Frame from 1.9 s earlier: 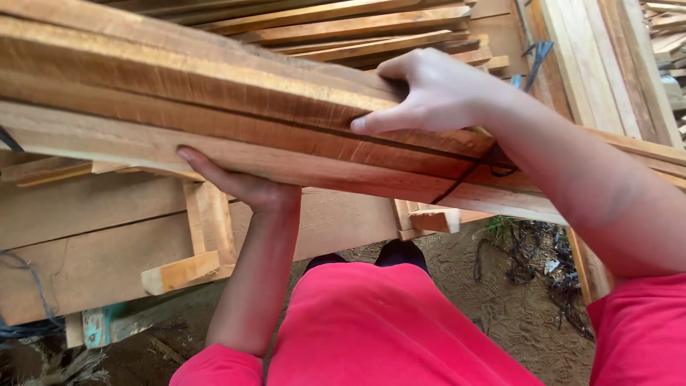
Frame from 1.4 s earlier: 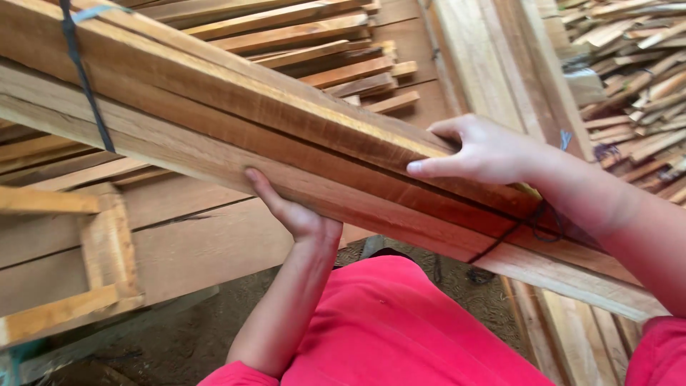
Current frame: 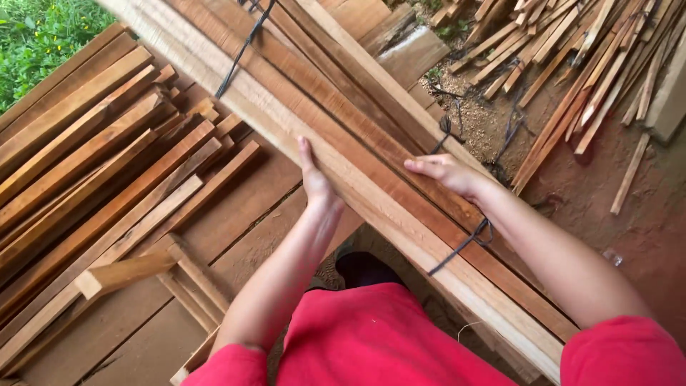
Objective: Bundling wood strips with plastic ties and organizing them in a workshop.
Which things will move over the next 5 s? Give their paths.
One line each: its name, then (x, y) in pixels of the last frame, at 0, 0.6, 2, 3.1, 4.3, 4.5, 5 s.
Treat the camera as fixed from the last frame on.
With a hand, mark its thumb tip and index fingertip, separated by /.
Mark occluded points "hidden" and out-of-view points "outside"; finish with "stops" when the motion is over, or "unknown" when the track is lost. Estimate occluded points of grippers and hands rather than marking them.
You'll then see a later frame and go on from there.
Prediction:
tied bundle of wood strips: (354, 155) (381, 82) (387, 83) (386, 77) (377, 57) stops
left hand: (302, 138)/(319, 146) (334, 23)/(337, 49) (366, 65)/(319, 65) (371, 63)/(322, 62) (295, 105)/(269, 97) (230, 152)/(204, 146) (121, 301)/(104, 299)
right hand: (408, 160)/(406, 161) (425, 69)/(423, 88) (391, 146)/(427, 81) (420, 102)/(428, 114) (365, 73)/(370, 52) (282, 122)/(280, 98) (132, 275)/(127, 252)

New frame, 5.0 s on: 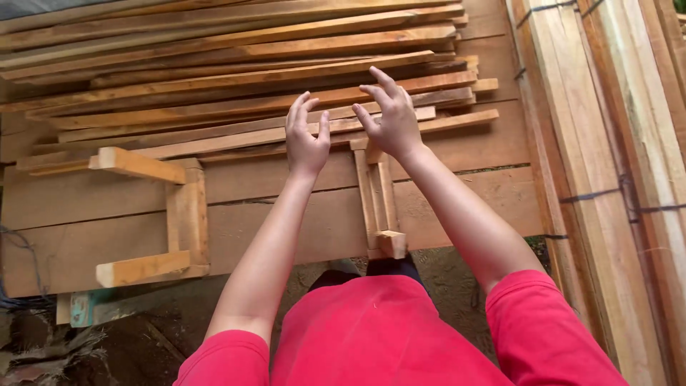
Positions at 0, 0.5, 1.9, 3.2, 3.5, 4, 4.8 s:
long brown wood strip with a dark side: hidden hidden (237, 26) (237, 26) (237, 26) (247, 43) (267, 123)
long orange wood strip: (284, 116) (284, 116) (284, 116) (249, 106) (246, 111) stops
left hand: (325, 114)/(317, 102) (249, 122)/(246, 113) (151, 114)/(146, 113) (216, 111)/(214, 103) (206, 71)/(204, 66) (175, 23)/(167, 8) (218, 117)/(210, 100)
right hand: (354, 106)/(363, 90) (316, 105)/(324, 93) (323, 96)/(333, 89) (287, 104)/(295, 95) (281, 59)/(287, 54) (265, 9)/outside (282, 106)/(291, 88)

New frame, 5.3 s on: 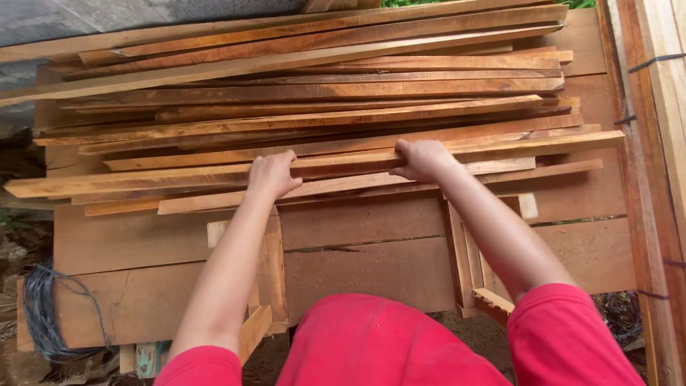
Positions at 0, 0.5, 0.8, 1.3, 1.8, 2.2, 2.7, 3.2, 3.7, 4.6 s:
long brown wood strip with a dark side: (330, 164) (358, 225) (357, 228) (349, 217) (346, 222) (346, 229) (351, 262) (353, 279) (351, 285) (353, 299)
left hand: (300, 180)/(290, 164) (313, 291)/(305, 263) (319, 275)/(317, 256) (315, 242)/(318, 228) (316, 230)/(316, 219) (324, 239)/(316, 225) (329, 278)/(321, 262) (329, 293)/(321, 278) (330, 303)/(318, 292) (332, 281)/(321, 287)
right hand: (393, 174)/(400, 154) (418, 271)/(437, 247) (419, 263)/(427, 241) (405, 231)/(400, 216) (385, 227)/(389, 217) (379, 237)/(387, 220) (383, 272)/(391, 254) (388, 291)/(396, 273) (385, 301)/(393, 284) (379, 260)/(383, 254)

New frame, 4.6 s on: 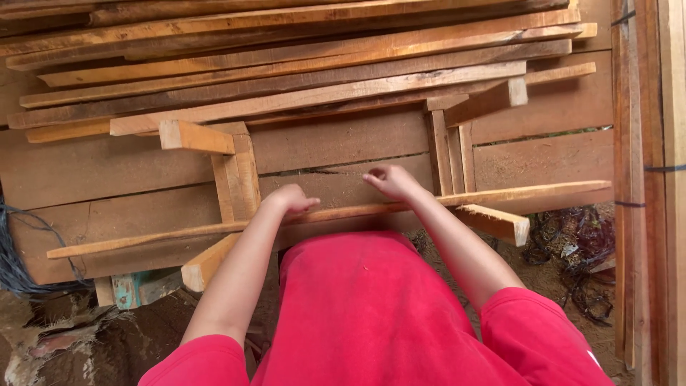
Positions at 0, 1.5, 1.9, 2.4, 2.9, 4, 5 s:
long orange wood strip: (311, 68) (336, 113) (337, 161) (335, 151) (331, 159) (338, 213) (342, 203)
left hand: (316, 203)/(305, 211) (274, 135)/(253, 127) (277, 184)/(277, 173) (283, 171)/(282, 160) (293, 174)/(289, 163) (308, 214)/(301, 210) (310, 205)/(305, 207)
right hand: (365, 178)/(371, 175) (389, 108)/(426, 114) (383, 169)/(398, 154) (369, 157)/(384, 147) (363, 164)/(369, 153) (377, 208)/(382, 201) (371, 213)/(376, 204)

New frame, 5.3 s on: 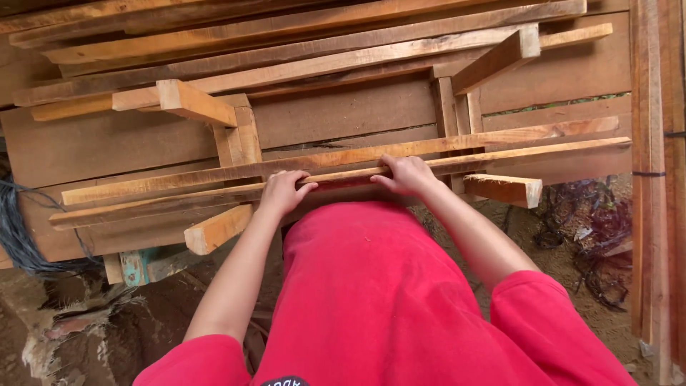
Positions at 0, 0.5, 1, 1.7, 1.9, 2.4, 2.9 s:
left hand: (312, 185)/(307, 176) (318, 187)/(305, 177) (316, 177)/(310, 162) (318, 179)/(304, 172) (319, 177)/(305, 163) (327, 190)/(312, 168) (324, 195)/(313, 166)
right hand: (377, 179)/(383, 167) (373, 175)/(382, 170) (377, 163)/(382, 146) (382, 171)/(391, 159) (377, 170)/(391, 153) (377, 181)/(385, 156) (379, 187)/(379, 154)

